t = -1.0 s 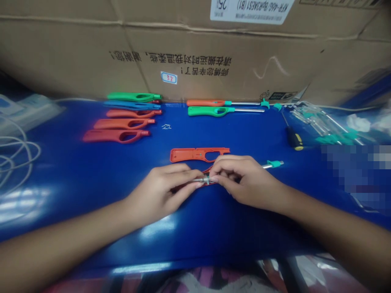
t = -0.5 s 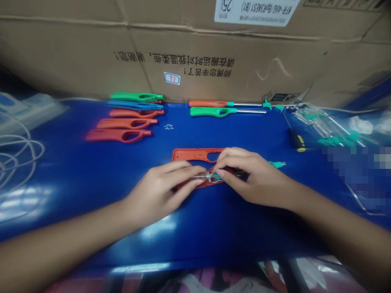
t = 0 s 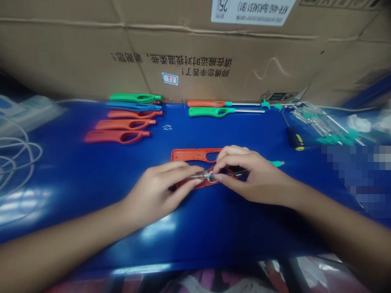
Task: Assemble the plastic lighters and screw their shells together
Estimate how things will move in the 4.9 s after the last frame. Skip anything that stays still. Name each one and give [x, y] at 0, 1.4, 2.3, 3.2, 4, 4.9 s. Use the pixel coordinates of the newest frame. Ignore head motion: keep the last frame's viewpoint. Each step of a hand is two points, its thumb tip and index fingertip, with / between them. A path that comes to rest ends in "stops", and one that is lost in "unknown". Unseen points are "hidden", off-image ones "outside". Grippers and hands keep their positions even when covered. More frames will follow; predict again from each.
green nozzle collar: [276, 164] [275, 164] [289, 183] hidden hidden hidden
left hand: [198, 183]/[205, 173] [194, 189]/[198, 183] [195, 178]/[201, 176] [196, 184]/[204, 178] [193, 186]/[215, 181] [194, 184]/[217, 178]
right hand: [218, 175]/[215, 178] [216, 178]/[206, 163] [210, 173]/[210, 168] [227, 181]/[222, 179] [229, 176]/[230, 181] [236, 172]/[234, 177]

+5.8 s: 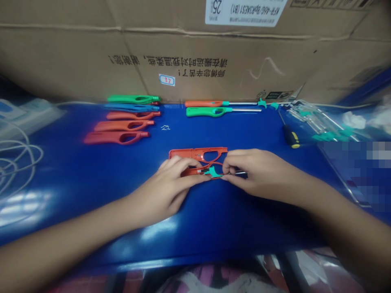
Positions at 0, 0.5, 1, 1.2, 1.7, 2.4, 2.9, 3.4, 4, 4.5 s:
orange lighter shell cover: [198, 155] [198, 155] [198, 155] [198, 155] [198, 155] [198, 155] [198, 155] [198, 155] [198, 155] [209, 147]
left hand: [191, 183]/[213, 179] [190, 185]/[213, 178] [190, 186]/[213, 177] [191, 184]/[209, 175] [194, 181]/[200, 176] [194, 180]/[198, 177] [193, 180]/[196, 177] [193, 179]/[194, 178] [192, 179]/[199, 175] [192, 176]/[200, 172]
right hand: [226, 175]/[230, 177] [231, 171]/[229, 174] [230, 169]/[228, 171] [228, 171]/[218, 165] [228, 198]/[201, 175] [227, 203]/[201, 172] [226, 202]/[201, 173] [226, 196]/[202, 175] [223, 176]/[204, 161] [230, 155]/[230, 155]

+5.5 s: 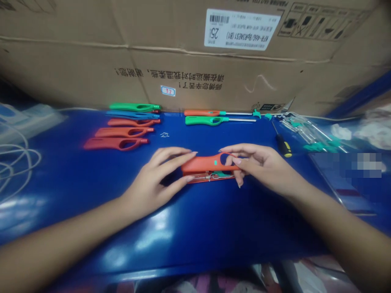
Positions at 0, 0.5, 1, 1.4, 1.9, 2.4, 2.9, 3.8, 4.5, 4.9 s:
orange lighter body with green trigger and metal tube: [208, 177] [208, 177] [208, 177] [208, 177] [206, 179] [207, 180] [207, 177] [205, 189] [204, 179] [198, 163]
orange lighter shell cover: [208, 164] [207, 173] [207, 174] [207, 174] [205, 176] [206, 178] [205, 174] [202, 188] [201, 178] [194, 162]
left hand: [188, 176]/[195, 155] [192, 183]/[197, 168] [193, 184]/[198, 171] [193, 184]/[198, 171] [191, 184]/[192, 173] [192, 188]/[196, 177] [192, 186]/[194, 179] [199, 198]/[207, 188] [193, 189]/[196, 179] [188, 174]/[189, 165]
right hand: [230, 157]/[220, 151] [222, 179]/[216, 165] [223, 180]/[217, 168] [222, 181]/[218, 167] [218, 182]/[217, 166] [217, 181]/[218, 175] [228, 174]/[224, 169] [217, 192]/[209, 186] [224, 179]/[223, 177] [238, 163]/[234, 147]

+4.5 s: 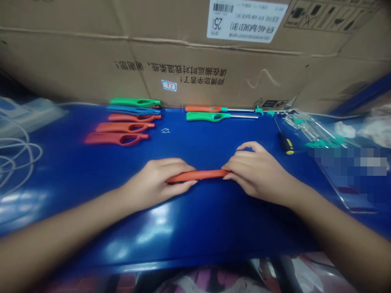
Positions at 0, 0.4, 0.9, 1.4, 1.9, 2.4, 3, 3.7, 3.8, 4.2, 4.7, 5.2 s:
orange lighter body with green trigger and metal tube: [205, 175] [199, 159] [201, 161] [199, 171] [201, 180] [210, 162] [212, 170] [203, 171] [203, 172] [204, 174] [210, 175] [212, 179]
orange lighter shell cover: [202, 173] [195, 158] [196, 160] [196, 171] [197, 179] [207, 162] [208, 169] [201, 171] [202, 171] [202, 173] [208, 174] [211, 179]
green nozzle collar: hidden hidden [244, 154] [227, 168] [227, 177] [238, 156] [240, 165] hidden hidden hidden [239, 167] hidden
black and yellow screwdriver: [285, 142] [285, 142] [285, 142] [285, 142] [285, 142] [285, 142] [285, 137] [206, 142] [201, 139] [194, 133] [240, 125] [230, 146]
small silver screw: hidden hidden hidden hidden hidden hidden hidden hidden hidden [159, 133] [191, 151] [192, 174]
left hand: [193, 185]/[197, 175] [189, 170]/[190, 160] [188, 171]/[191, 161] [196, 182]/[195, 178] [194, 191]/[196, 183] [192, 174]/[195, 157] [191, 177]/[196, 163] [191, 182]/[196, 165] [191, 182]/[196, 166] [191, 183]/[195, 167] [193, 189]/[197, 169] [199, 195]/[202, 173]
right hand: [225, 175]/[224, 174] [240, 160]/[236, 143] [245, 157]/[241, 157] [229, 173]/[224, 167] [226, 178]/[224, 178] [236, 160]/[236, 158] [269, 143]/[283, 132] [212, 147]/[202, 138] [206, 145]/[197, 136] [202, 139]/[193, 131] [256, 106]/[247, 118] [246, 122]/[235, 136]

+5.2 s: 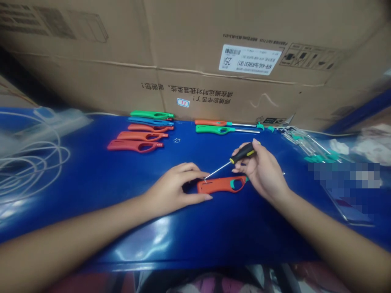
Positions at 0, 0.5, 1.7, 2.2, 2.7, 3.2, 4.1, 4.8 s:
black and yellow screwdriver: [238, 156] [239, 156] [237, 176] [247, 175] [255, 159] [241, 172] [238, 174] [232, 176]
small silver screw: [205, 179] [204, 180] [210, 198] [212, 195] [216, 192] hidden hidden hidden
left hand: [210, 199]/[212, 179] [207, 184]/[209, 183] [208, 200]/[213, 199] [208, 201]/[214, 201] [206, 202]/[218, 181] [204, 200]/[219, 186] [206, 201]/[220, 191] [207, 201]/[219, 192]
right hand: [252, 137]/[242, 148] [256, 137]/[243, 149] [222, 189]/[233, 145] [224, 192]/[243, 152] [239, 171]/[262, 131] [228, 185]/[251, 147] [225, 188]/[244, 151] [222, 189]/[236, 153]

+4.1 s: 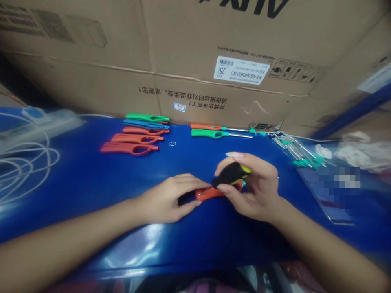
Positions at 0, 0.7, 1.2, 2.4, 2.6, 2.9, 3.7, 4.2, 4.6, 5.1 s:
black and yellow screwdriver: [229, 175] [226, 176] [221, 172] [222, 168] [215, 172] [214, 177] [222, 176] [217, 166] [217, 168] [222, 177]
right hand: [218, 190]/[235, 155] [216, 191]/[228, 157] [217, 183]/[216, 152] [215, 174]/[208, 150] [212, 179]/[203, 151] [214, 180]/[200, 162] [218, 179]/[208, 158] [226, 171]/[208, 147] [222, 172]/[207, 150] [217, 176]/[207, 155]

